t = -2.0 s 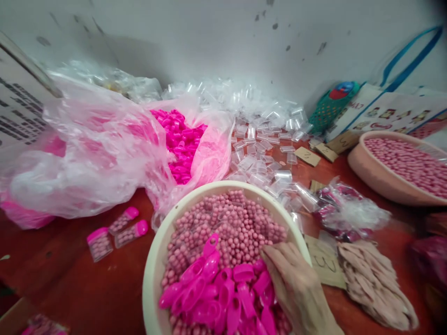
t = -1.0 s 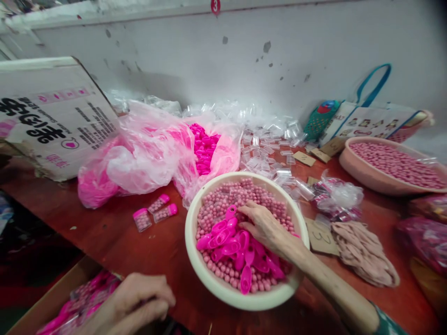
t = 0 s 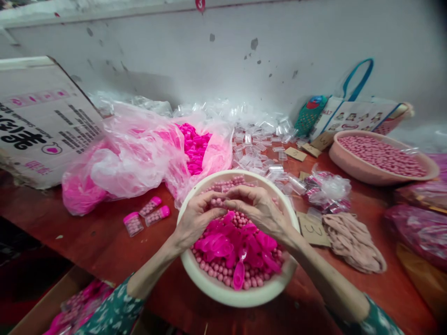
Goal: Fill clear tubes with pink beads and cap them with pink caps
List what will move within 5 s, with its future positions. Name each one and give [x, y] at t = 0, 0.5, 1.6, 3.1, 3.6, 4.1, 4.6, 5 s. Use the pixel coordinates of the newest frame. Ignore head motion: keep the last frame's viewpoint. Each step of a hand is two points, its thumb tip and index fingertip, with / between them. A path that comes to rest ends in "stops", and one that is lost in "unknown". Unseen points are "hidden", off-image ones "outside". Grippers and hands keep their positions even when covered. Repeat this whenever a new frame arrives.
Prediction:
clear tube of pink beads: [217, 203] [196, 212] [223, 221] [223, 224] stops
pink cap: hidden hidden [257, 198] [235, 209] [230, 218] [228, 218] [230, 217] [227, 230]
left hand: [227, 208]/[229, 197] [206, 214]/[204, 205] [232, 228]/[232, 217] [234, 230]/[237, 219] [234, 232]/[237, 225] [235, 233]/[238, 230] [235, 233]/[237, 230] [232, 229]/[240, 219]
right hand: [229, 201]/[225, 202] [227, 233]/[228, 233] [249, 208]/[248, 204] [246, 219]/[235, 201] [243, 224]/[233, 216] [241, 225]/[229, 215] [242, 224]/[229, 218] [240, 237]/[229, 229]

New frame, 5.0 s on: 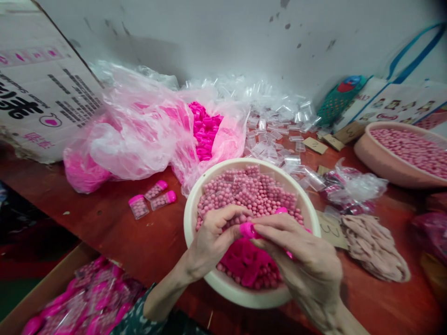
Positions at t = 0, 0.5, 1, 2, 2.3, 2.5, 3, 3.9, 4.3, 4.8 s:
clear tube of pink beads: [240, 221] [239, 218] [245, 222] [236, 221] [237, 218] [237, 220] [238, 223] [234, 230] [225, 210] [153, 214]
pink cap: [247, 230] [248, 215] [248, 211] [243, 215] [243, 207] [243, 209] [243, 209] [238, 212] [225, 192] [155, 203]
left hand: [248, 226]/[258, 216] [252, 229]/[258, 220] [252, 229]/[254, 225] [249, 227]/[256, 220] [243, 216]/[246, 194] [242, 216]/[247, 199] [240, 214]/[243, 198] [240, 219]/[243, 202] [223, 201]/[220, 183] [161, 206]/[154, 195]
right hand: [261, 238]/[250, 231] [260, 227]/[244, 214] [261, 220]/[245, 209] [254, 225]/[242, 212] [233, 235]/[244, 200] [231, 237]/[241, 215] [239, 235]/[244, 207] [241, 224]/[245, 226] [231, 224]/[239, 188] [237, 224]/[239, 230]

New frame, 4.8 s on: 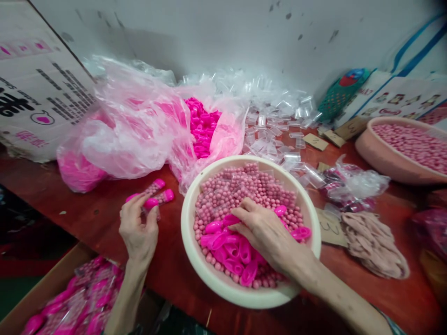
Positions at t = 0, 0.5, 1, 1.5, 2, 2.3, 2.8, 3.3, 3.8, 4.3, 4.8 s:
pink cap: [152, 202] [161, 201] stops
clear tube of pink beads: hidden hidden hidden [238, 214] [245, 223] [247, 221] [239, 223] [238, 226] [242, 228] [240, 231] [237, 240]
pink cap: hidden hidden hidden [270, 216] [274, 220] [263, 213] [251, 220] [249, 222] [254, 226] [249, 220] [243, 222]
left hand: [158, 205]/[151, 194] [219, 213]/[219, 211] [233, 226]/[243, 213] [243, 217]/[243, 194] [249, 225]/[252, 194] [251, 234]/[254, 214] [249, 233]/[252, 226] [248, 233]/[252, 228] [250, 236]/[254, 228] [249, 230]/[250, 220] [247, 234]/[247, 218]
right hand: [236, 223]/[238, 229] [273, 220]/[271, 219] [270, 239]/[266, 240] [276, 211]/[269, 212] [279, 213]/[266, 212] [268, 221]/[262, 212] [260, 234]/[256, 207] [267, 244]/[253, 216] [270, 244]/[259, 228] [247, 246]/[250, 219] [234, 252]/[240, 225]

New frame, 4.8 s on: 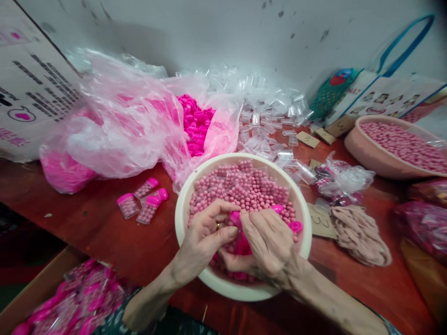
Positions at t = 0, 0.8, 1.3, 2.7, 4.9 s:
clear tube of pink beads: [230, 235] [231, 231] [222, 243] [219, 249] [165, 209]
pink cap: [236, 218] [237, 214] [227, 220] [225, 225] [169, 197]
left hand: [240, 229]/[240, 214] [236, 228]/[235, 200] [231, 229]/[232, 212] [234, 234]/[233, 220] [203, 209]/[204, 196]
right hand: [228, 247]/[233, 222] [225, 247]/[235, 210] [223, 247]/[229, 235] [206, 256]/[229, 240] [236, 207]/[230, 206]

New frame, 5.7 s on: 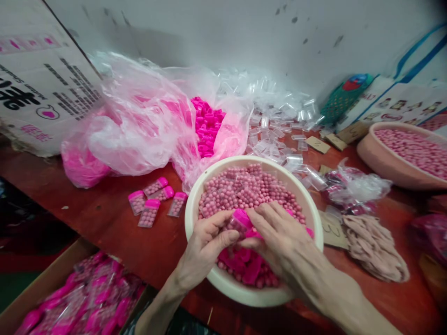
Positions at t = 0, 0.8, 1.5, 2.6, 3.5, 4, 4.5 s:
clear tube of pink beads: [234, 228] [230, 231] [225, 231] [225, 231] [224, 233] [210, 245] [167, 226]
pink cap: [242, 219] [238, 223] [233, 225] [231, 215] [227, 215] [213, 226] [166, 213]
left hand: [239, 230]/[245, 217] [238, 235]/[247, 227] [238, 233]/[242, 238] [229, 219]/[231, 202] [229, 225]/[229, 205] [212, 234]/[208, 216] [171, 212]/[171, 206]
right hand: [269, 238]/[247, 226] [229, 242]/[241, 230] [263, 238]/[231, 213] [256, 216]/[257, 199] [225, 240]/[224, 213] [213, 255]/[216, 227] [231, 232]/[236, 236]

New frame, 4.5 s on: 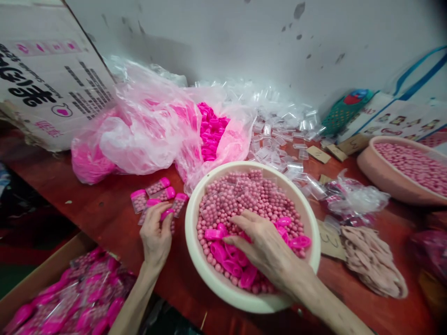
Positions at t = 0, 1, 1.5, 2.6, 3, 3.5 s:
clear tube of pink beads: hidden [225, 224] [230, 218] [226, 229] [229, 234] [230, 229]
pink cap: hidden [239, 209] [247, 210] [233, 219] [234, 219] [235, 214]
left hand: [173, 212]/[173, 206] [220, 223]/[221, 215] [235, 224]/[230, 206] [237, 230]/[241, 219] [237, 229]/[241, 210] [232, 220]/[231, 196]
right hand: [230, 236]/[235, 240] [245, 215]/[236, 212] [248, 218]/[240, 208] [257, 239]/[231, 215] [226, 241]/[239, 235] [244, 226]/[251, 197]

